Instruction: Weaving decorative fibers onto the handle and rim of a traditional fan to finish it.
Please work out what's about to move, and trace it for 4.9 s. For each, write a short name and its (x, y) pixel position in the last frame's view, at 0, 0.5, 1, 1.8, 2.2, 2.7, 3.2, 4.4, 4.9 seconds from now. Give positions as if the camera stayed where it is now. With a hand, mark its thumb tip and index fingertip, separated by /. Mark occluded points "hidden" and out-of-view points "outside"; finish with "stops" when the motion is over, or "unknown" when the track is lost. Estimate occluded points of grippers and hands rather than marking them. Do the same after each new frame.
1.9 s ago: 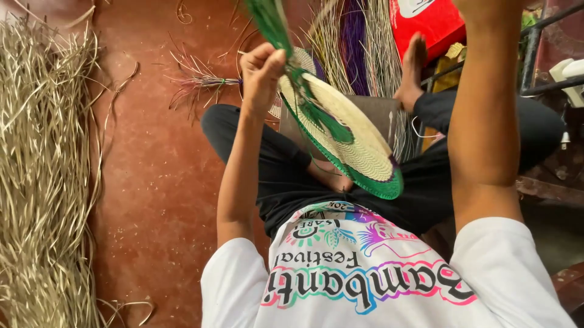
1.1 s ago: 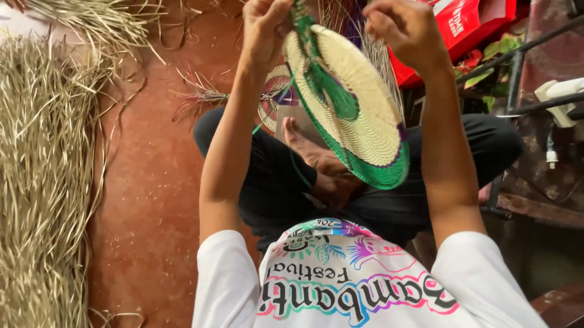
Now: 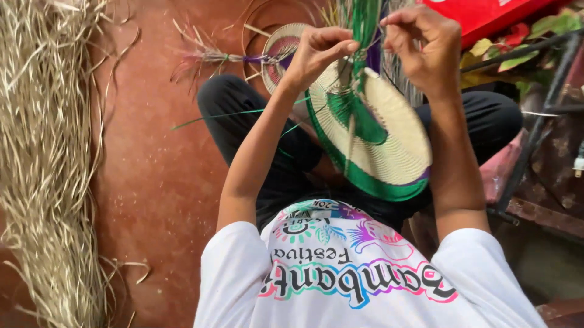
green and cream woven fan with fiber handle: (365, 123) (368, 136) (371, 139) (374, 138) (372, 137) (370, 137) (365, 135) (332, 138) (330, 139)
left hand: (354, 47)/(357, 46) (347, 64)/(345, 66) (345, 71)/(345, 70) (344, 73)/(341, 76) (343, 71)/(342, 73) (336, 64)/(329, 67) (340, 76)/(313, 76) (321, 76)/(298, 83) (326, 71)/(310, 78)
right hand: (390, 31)/(387, 24) (373, 41)/(373, 37) (365, 49)/(364, 36) (370, 25)/(367, 14) (362, 30)/(371, 33) (333, 98)/(339, 89) (334, 59)/(332, 56) (321, 58)/(319, 58) (311, 23)/(318, 15)

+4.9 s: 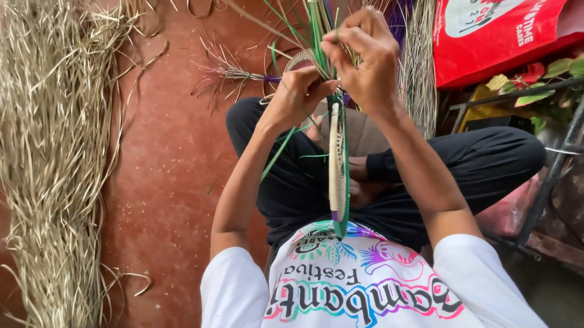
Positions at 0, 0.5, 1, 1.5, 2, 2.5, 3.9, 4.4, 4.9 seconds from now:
green and cream woven fan with fiber handle: (338, 150) (324, 150) (332, 146) (349, 156) (354, 157) (345, 164) (379, 150) (375, 148) (380, 150)
left hand: (335, 86)/(319, 92) (322, 85)/(319, 84) (326, 91)/(324, 94) (344, 109)/(335, 109) (345, 118)/(351, 103) (340, 126)/(331, 129) (387, 100)/(379, 97) (377, 98)/(373, 97) (381, 106)/(373, 103)
right hand: (322, 42)/(329, 35) (322, 102)/(328, 87) (339, 99)/(342, 97) (356, 95)/(341, 91) (319, 91)/(319, 82) (340, 88)/(355, 51) (379, 109)/(388, 94) (399, 82)/(401, 83) (426, 64)/(414, 69)

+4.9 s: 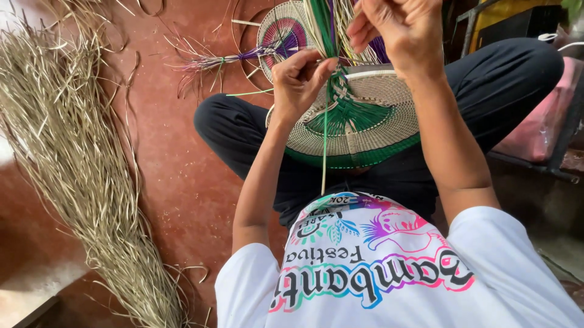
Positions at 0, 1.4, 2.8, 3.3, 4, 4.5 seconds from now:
green and cream woven fan with fiber handle: (349, 113) (349, 115) (342, 129) (322, 140) (306, 134) (301, 134)
left hand: (336, 62)/(328, 62) (340, 66)/(328, 65) (308, 68)/(304, 70) (290, 81)/(287, 77) (275, 76)/(278, 68) (256, 67)/(255, 77)
right hand: outside/(355, 8) (365, 40)/(352, 36) (301, 83)/(302, 92) (321, 78)/(324, 81) (273, 27)/(280, 38) (282, 140)/(286, 141)

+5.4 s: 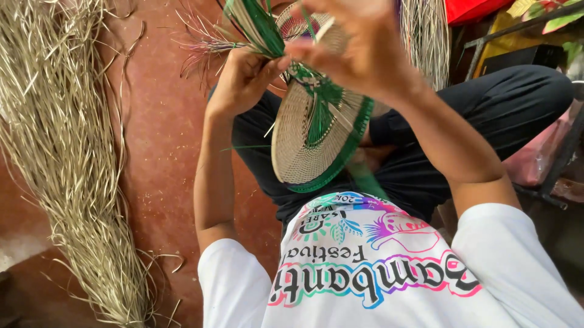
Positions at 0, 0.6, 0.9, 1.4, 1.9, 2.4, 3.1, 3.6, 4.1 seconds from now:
green and cream woven fan with fiber handle: (319, 118) (348, 124) stops
left hand: (288, 65)/(295, 55) (326, 64)/(323, 63) (328, 59)/(323, 65) (324, 59)/(323, 63) (329, 62)/(331, 59) (333, 62)/(332, 63) (332, 64)/(329, 73) (335, 67)/(331, 79) (329, 66)/(326, 76)
right hand: (293, 55)/(295, 32) (322, 77)/(344, 82) (359, 49)/(353, 62) (330, 26)/(330, 24) (333, 42)/(333, 58) (344, 78)/(354, 74) (365, 16)/(345, 19) (345, 5)/(347, 19) unknown

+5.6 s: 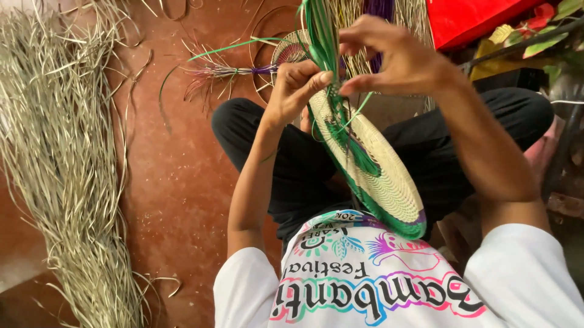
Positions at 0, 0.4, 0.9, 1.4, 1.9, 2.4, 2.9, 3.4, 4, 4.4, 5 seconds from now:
green and cream woven fan with fiber handle: (360, 151) (368, 163) (369, 165) (371, 165) (370, 154) (372, 153) (370, 153) (364, 148) (363, 155) (357, 160) (347, 161)
left hand: (329, 78)/(324, 90) (338, 101)/(332, 108) (335, 104)/(335, 107) (341, 104)/(337, 111) (326, 95)/(331, 96) (329, 96)/(331, 99) (329, 94)/(329, 99) (317, 90)/(311, 96) (323, 92)/(315, 104) (324, 94)/(318, 106) (306, 88)/(303, 101)
right hand: (348, 92)/(337, 46) (298, 51)/(312, 63) (316, 50)/(314, 39) (309, 22)/(316, 28) (386, 55)/(389, 56) (304, 36)/(306, 31) (306, 39)/(308, 43) (324, 95)/(327, 85) (314, 61)/(299, 62) (309, 41)/(327, 49) (316, 129)/(321, 126)

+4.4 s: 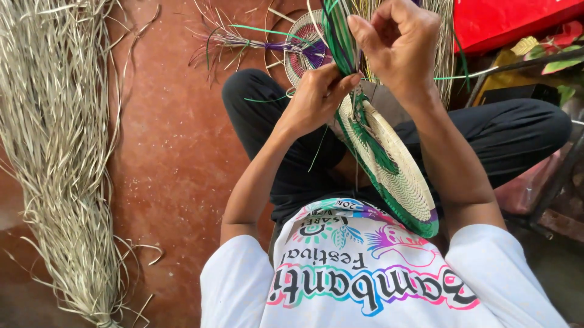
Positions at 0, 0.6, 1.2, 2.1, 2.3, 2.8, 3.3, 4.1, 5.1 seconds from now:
green and cream woven fan with fiber handle: (380, 155) (367, 154) (355, 137) (330, 134) (332, 136) (358, 131) (361, 134) stops
left hand: (357, 80)/(347, 92) (337, 72)/(329, 85) (345, 63)/(324, 77) (317, 80)/(315, 67) (321, 86)/(321, 73) (361, 63)/(355, 63) (367, 68)/(362, 70) (362, 71)/(361, 69) (363, 74)/(361, 74)
right hand: (353, 20)/(370, 31) (345, 116)/(350, 114) (356, 63)/(357, 65) (319, 90)/(326, 75) (322, 98)/(333, 86) (357, 74)/(357, 66) (405, 26)/outside (387, 37)/(389, 37) (387, 29)/(384, 32)

